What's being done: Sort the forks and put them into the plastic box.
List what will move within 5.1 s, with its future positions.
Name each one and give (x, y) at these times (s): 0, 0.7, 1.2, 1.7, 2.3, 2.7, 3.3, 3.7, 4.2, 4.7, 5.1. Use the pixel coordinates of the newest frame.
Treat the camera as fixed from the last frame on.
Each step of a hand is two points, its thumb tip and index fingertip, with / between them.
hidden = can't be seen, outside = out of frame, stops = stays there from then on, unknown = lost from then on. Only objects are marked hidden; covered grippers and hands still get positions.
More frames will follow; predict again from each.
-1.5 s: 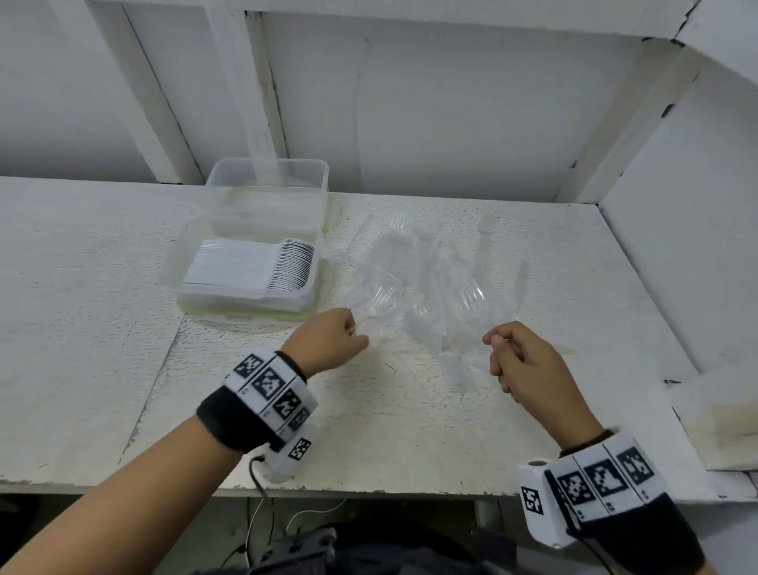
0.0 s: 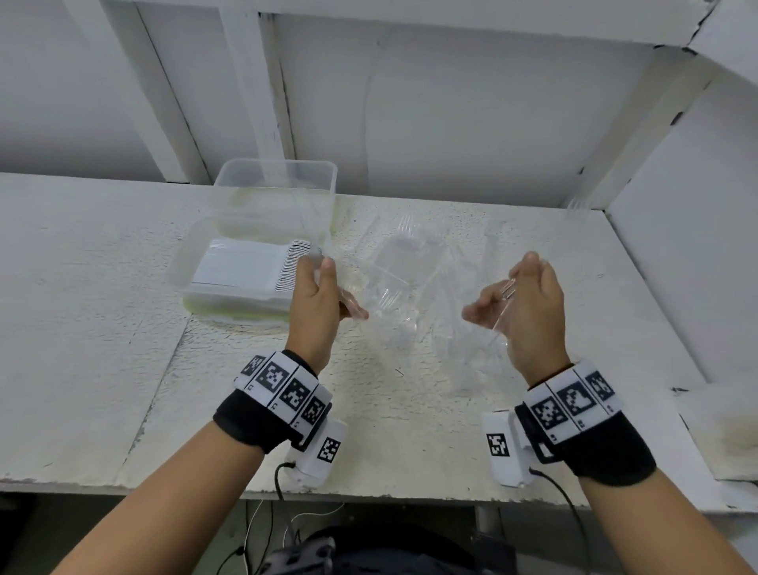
bunch of clear plastic forks: (338, 279) (382, 287) (397, 318) (391, 333) (303, 299) (247, 286) (310, 285) (335, 293) (337, 305) (357, 314) (357, 314)
few clear plastic forks: (502, 311) (493, 305) (481, 287) (466, 276) (401, 247) (384, 262) (418, 249) (421, 266) (447, 260) (457, 260) (440, 269)
left hand: (326, 255)/(337, 262) (400, 292)/(397, 298) (409, 333)/(394, 334) (399, 350)/(387, 341) (310, 311)/(309, 326) (264, 299)/(251, 318) (332, 286)/(320, 309) (364, 294)/(353, 316) (358, 297)/(371, 311) (375, 325)/(385, 329) (382, 298)/(360, 336)
right hand: (529, 251)/(510, 272) (471, 299)/(463, 303) (470, 298)/(458, 315) (453, 286)/(447, 305) (395, 255)/(406, 262) (387, 275)/(398, 281) (412, 275)/(410, 293) (403, 300)/(402, 310) (444, 279)/(433, 285) (437, 275)/(430, 275) (428, 290)/(419, 293)

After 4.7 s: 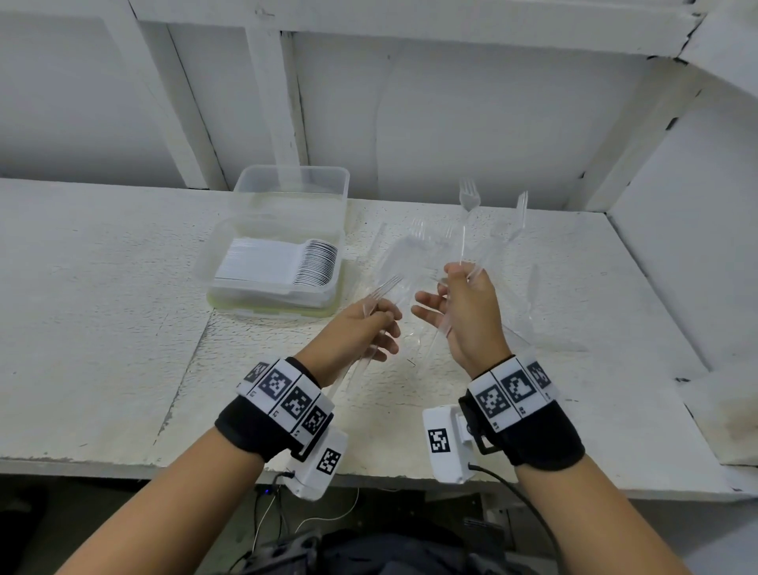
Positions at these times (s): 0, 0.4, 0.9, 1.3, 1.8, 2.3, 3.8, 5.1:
bunch of clear plastic forks: (373, 303) (374, 302) (366, 297) (375, 289) (379, 298) (348, 315) (380, 305) (368, 304)
few clear plastic forks: (467, 251) (450, 261) (448, 263) (448, 267) (422, 266) (441, 280) hidden hidden
left hand: (389, 313)/(400, 316) (396, 288)/(377, 323) (388, 283)/(373, 308) (395, 286)/(409, 290) (384, 279)/(397, 285) (350, 251)/(348, 274) (371, 258)/(401, 287) (360, 244)/(371, 259)
right hand: (448, 266)/(441, 266) (439, 280)/(432, 282) (438, 282)/(429, 288) (437, 286)/(429, 289) (410, 292)/(399, 290) (434, 311)/(419, 292) (392, 296)/(379, 295) (359, 320)/(357, 283)

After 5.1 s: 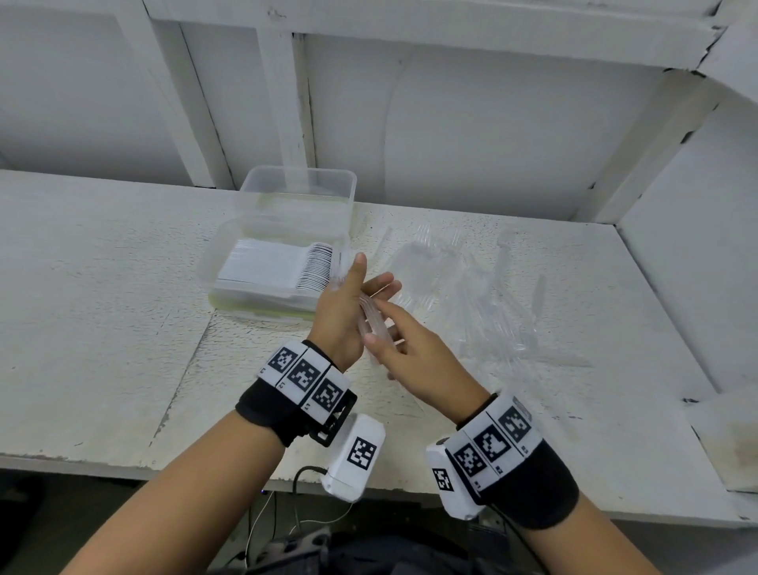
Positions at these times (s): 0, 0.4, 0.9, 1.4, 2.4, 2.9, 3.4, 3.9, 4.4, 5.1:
bunch of clear plastic forks: (371, 313) (372, 302) (365, 301) (370, 315) (372, 279) (354, 138) (294, 187) (288, 204) (285, 208) hidden
left hand: (364, 251)/(375, 266) (374, 252)/(378, 275) (349, 237)/(357, 254) (342, 251)/(361, 285) (341, 224)/(351, 248) (266, 151)/(258, 167) (242, 185)/(240, 195) (240, 194)/(240, 201) (240, 186)/(239, 196) (309, 225)/(309, 236)
right hand: (361, 329)/(360, 291) (378, 315)/(373, 279) (389, 315)/(377, 283) (384, 329)/(377, 291) (392, 290)/(386, 266) (380, 145)/(380, 138) (307, 190)/(308, 184) (305, 205)/(307, 201) (308, 198)/(301, 201) (395, 260)/(381, 256)

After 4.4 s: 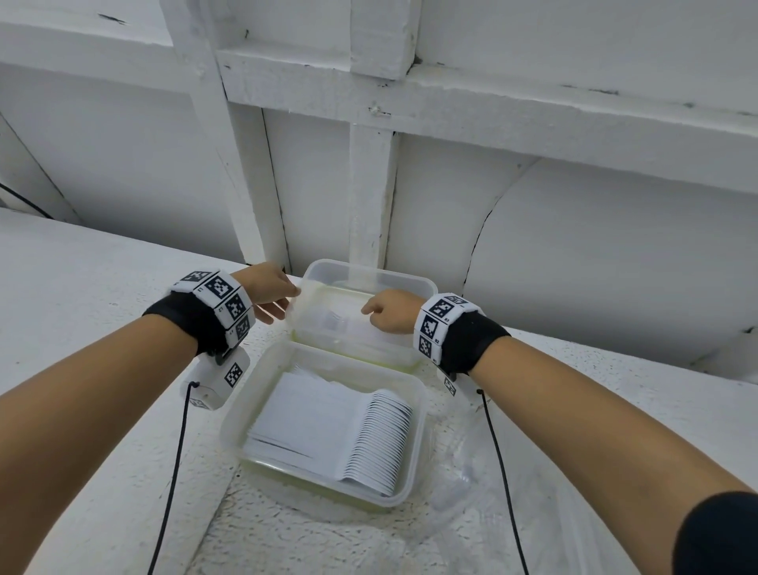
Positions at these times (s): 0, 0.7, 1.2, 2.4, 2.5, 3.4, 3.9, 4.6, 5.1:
bunch of clear plastic forks: hidden hidden hidden (365, 506) (382, 517) outside outside (360, 569) (382, 553)
few clear plastic forks: hidden hidden hidden hidden hidden outside outside (501, 498) (600, 459)
left hand: (297, 289)/(294, 299) (394, 444)/(391, 462) outside/(382, 536) (378, 508)/(382, 516) (401, 531)/(408, 528) outside outside outside (385, 566)/(412, 572)
right hand: (376, 313)/(365, 308) (506, 485)/(479, 457) outside outside outside outside (529, 490)/(499, 442) (491, 510)/(485, 494) (590, 462)/(574, 479)

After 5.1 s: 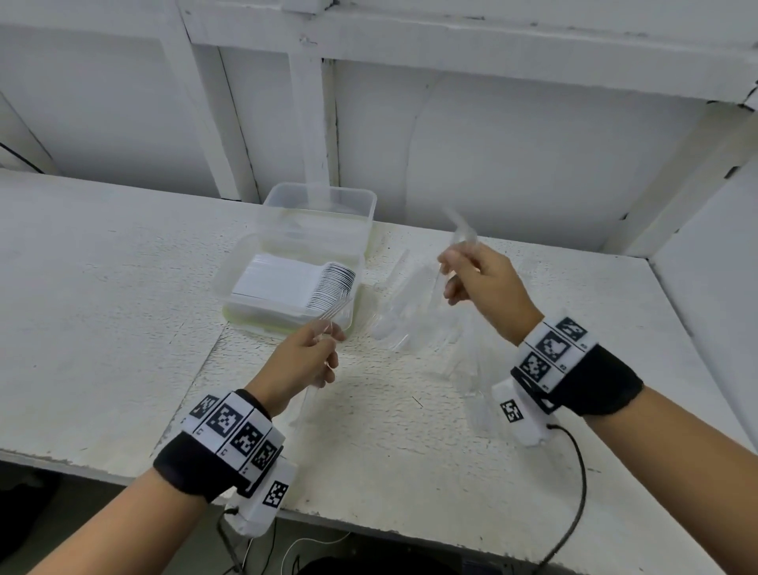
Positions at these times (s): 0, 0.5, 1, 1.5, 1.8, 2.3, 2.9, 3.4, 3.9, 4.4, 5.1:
bunch of clear plastic forks: (324, 332) (362, 346) (373, 316) (396, 323) (391, 326) (323, 330) (311, 344) (347, 339) (352, 343) (346, 339) (348, 366)
few clear plastic forks: (455, 247) (494, 295) (440, 361) (492, 346) (499, 336) (437, 300) (425, 305) (431, 281) (402, 290) (399, 295) (389, 295)
left hand: (328, 341)/(345, 341) (383, 310)/(371, 320) (389, 334)/(398, 301) (409, 334)/(388, 337) (394, 342)/(388, 342) (344, 333)/(350, 342) (325, 345)/(343, 337) (373, 335)/(389, 330) (381, 321)/(384, 345) (370, 319)/(367, 343) (385, 345)/(376, 365)
right hand: (450, 250)/(441, 263) (494, 301)/(465, 310) (435, 364)/(420, 378) (483, 360)/(479, 374) (485, 357)/(481, 368) (426, 298)/(433, 310) (430, 300)/(430, 308) (409, 270)/(411, 283) (385, 302)/(393, 321) (384, 301)/(392, 326) (369, 302)/(365, 317)

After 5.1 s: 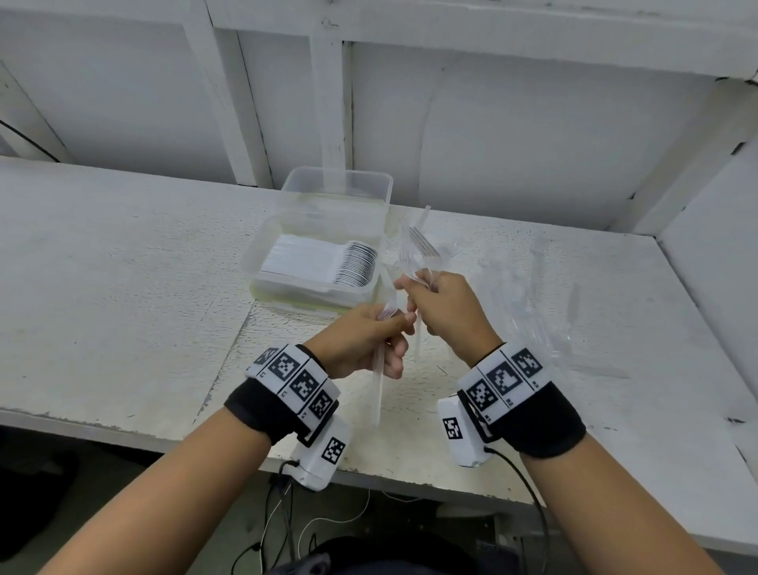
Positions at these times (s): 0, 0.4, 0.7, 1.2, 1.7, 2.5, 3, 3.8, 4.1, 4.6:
bunch of clear plastic forks: (383, 332) (372, 296) (375, 320) (377, 322) (383, 329) (374, 317) (367, 291) (370, 285) (379, 249) (371, 205)
few clear plastic forks: (420, 263) (427, 284) (427, 288) (428, 282) (400, 287) (413, 279) hidden hidden hidden hidden
left hand: (416, 312)/(409, 330) (388, 289)/(390, 307) (391, 292)/(402, 299) (386, 295)/(397, 306) (390, 301)/(408, 304) (386, 294)/(400, 307) (384, 285)/(402, 303) (357, 240)/(366, 253) (371, 201)/(377, 215) (343, 154)/(351, 167)
right hand: (401, 271)/(398, 285) (415, 310)/(409, 299) (404, 303)/(414, 318) (414, 295)/(407, 298) (391, 302)/(388, 318) (416, 292)/(417, 292) (384, 302)/(375, 306) (388, 300)/(385, 281) (407, 259)/(389, 273) (378, 216)/(382, 197)

